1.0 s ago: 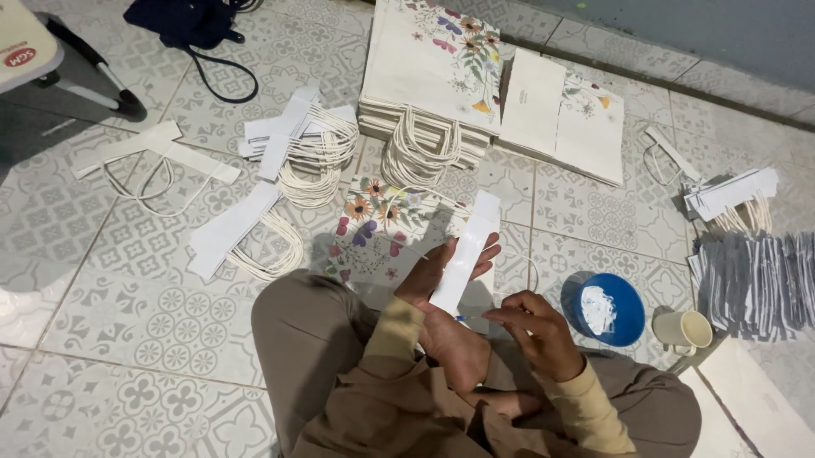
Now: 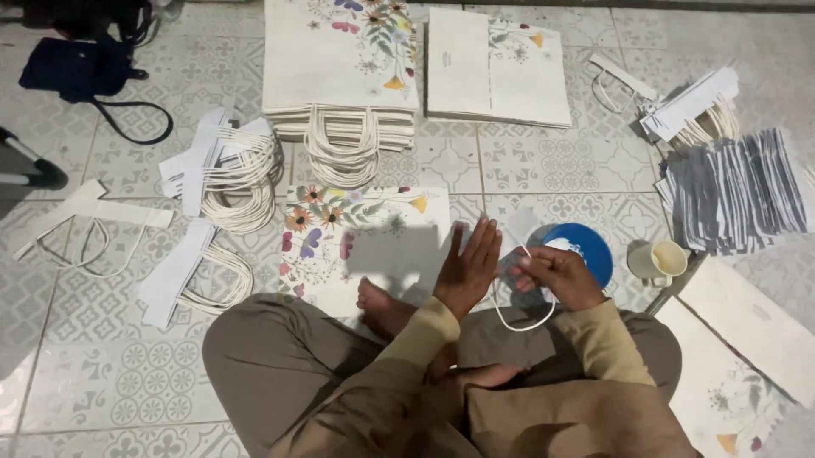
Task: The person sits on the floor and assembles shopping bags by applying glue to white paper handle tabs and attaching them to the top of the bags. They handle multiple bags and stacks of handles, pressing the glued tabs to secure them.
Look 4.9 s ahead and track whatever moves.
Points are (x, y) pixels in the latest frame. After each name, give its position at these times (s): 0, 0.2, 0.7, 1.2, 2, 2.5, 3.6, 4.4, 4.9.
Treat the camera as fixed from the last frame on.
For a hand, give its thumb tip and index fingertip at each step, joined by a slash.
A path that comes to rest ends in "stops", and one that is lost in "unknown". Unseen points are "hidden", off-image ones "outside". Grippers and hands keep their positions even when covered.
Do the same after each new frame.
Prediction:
white paper handle with tab: (512, 276) (549, 226) (607, 197) (469, 261) (451, 247) (454, 250) (452, 253) (457, 248) (463, 248)
left hand: (503, 269)/(501, 231) (494, 288)/(501, 237) (442, 268)/(443, 248) (413, 263)/(412, 247) (423, 266)/(423, 252) (427, 266)/(425, 247) (431, 268)/(427, 250) (443, 273)/(435, 250) (445, 244)/(438, 230)
right hand: (534, 256)/(522, 252) (571, 234)/(570, 226) (642, 202)/(644, 190) (475, 237)/(474, 234) (453, 222)/(450, 222) (455, 222)/(447, 224) (458, 227)/(452, 227) (455, 228)/(450, 229) (476, 234)/(472, 224)

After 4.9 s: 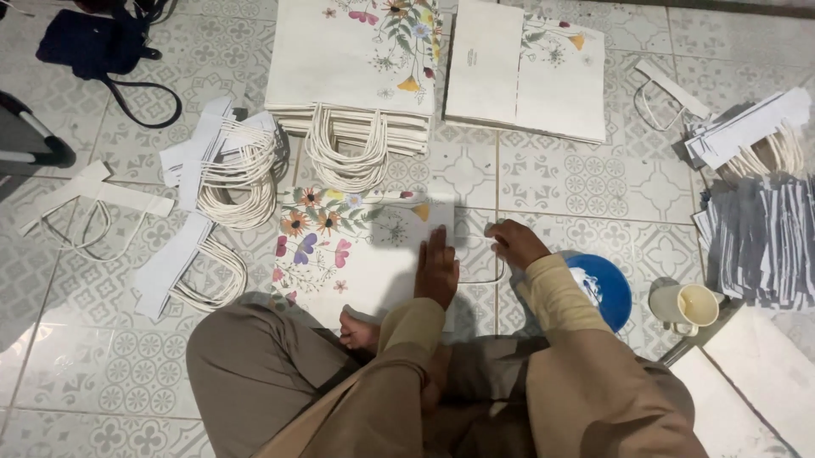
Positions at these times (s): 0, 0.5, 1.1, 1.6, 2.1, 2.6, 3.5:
white paper handle with tab: (476, 261) hidden hidden hidden hidden (404, 126) (353, 125)
floral paper shopping bag: (364, 257) (364, 257) (364, 257) (367, 260) (385, 222) outside (344, 16)
left hand: (457, 257)/(450, 243) (468, 265)/(453, 232) (471, 263)/(455, 229) (469, 254)/(456, 226) (458, 316)/(450, 292) (313, 102)/(286, 72) (306, 131)/(284, 105)
right hand: (492, 247)/(489, 235) (450, 221)/(450, 191) (444, 219)/(445, 191) (436, 203)/(436, 195) (507, 144)/(506, 136) (484, 48)/(494, 45) (433, 143)/(441, 129)

